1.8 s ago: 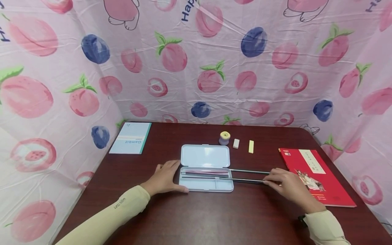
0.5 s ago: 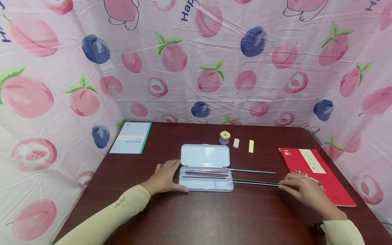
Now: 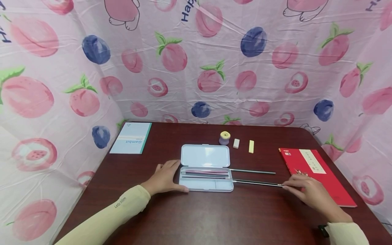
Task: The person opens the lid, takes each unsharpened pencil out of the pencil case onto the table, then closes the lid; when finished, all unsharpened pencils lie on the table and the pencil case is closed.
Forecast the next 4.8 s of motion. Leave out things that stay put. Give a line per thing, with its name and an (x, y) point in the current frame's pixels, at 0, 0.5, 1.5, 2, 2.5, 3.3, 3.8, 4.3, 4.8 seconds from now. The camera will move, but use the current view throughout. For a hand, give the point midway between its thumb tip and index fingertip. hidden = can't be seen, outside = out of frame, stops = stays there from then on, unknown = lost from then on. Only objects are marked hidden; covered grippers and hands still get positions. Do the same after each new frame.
right hand: (287, 189) (288, 191) (284, 194) (284, 194) (276, 183) (239, 172) (231, 174) stops

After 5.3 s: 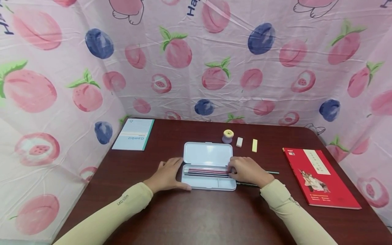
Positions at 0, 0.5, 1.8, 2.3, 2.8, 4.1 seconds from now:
red striped pencil: (209, 171) (210, 171) (214, 170) (220, 170) (229, 170) (254, 172)
right hand: (233, 175) (233, 174) (237, 174) (244, 175) (252, 175) (277, 175)

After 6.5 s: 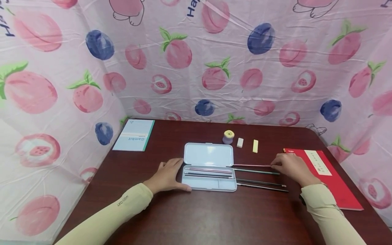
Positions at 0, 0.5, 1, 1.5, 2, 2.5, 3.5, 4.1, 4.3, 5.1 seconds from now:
right hand: (275, 168) (274, 170) (270, 168) (249, 172) (234, 175) (233, 176) (233, 176) (234, 176) (234, 176) (239, 176)

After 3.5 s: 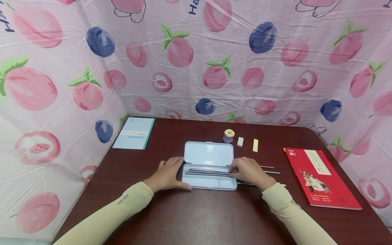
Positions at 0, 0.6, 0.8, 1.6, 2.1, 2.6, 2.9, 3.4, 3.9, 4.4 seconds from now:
dark blue pencil: (209, 171) (211, 171) (212, 172) (215, 172) (223, 174) (232, 176) (238, 177) (248, 179) (257, 181) (265, 183)
right hand: (233, 175) (234, 175) (234, 175) (239, 175) (249, 178) (259, 180) (265, 182) (275, 185) (286, 188) (295, 192)

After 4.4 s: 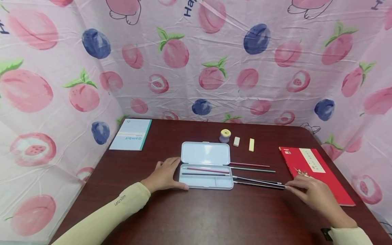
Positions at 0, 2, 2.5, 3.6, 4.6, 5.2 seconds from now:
right hand: (290, 190) (286, 190) (286, 192) (285, 194) (250, 176) (231, 172)

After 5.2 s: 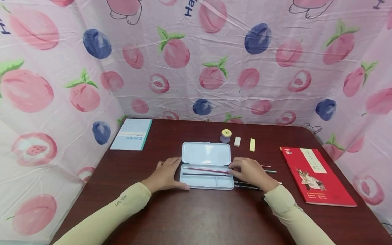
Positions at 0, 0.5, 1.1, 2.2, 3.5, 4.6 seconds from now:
pink striped pencil: (208, 170) (208, 170) (208, 170) (209, 171) (253, 168) (251, 158)
right hand: (232, 172) (230, 174) (230, 175) (231, 173) (276, 173) (273, 162)

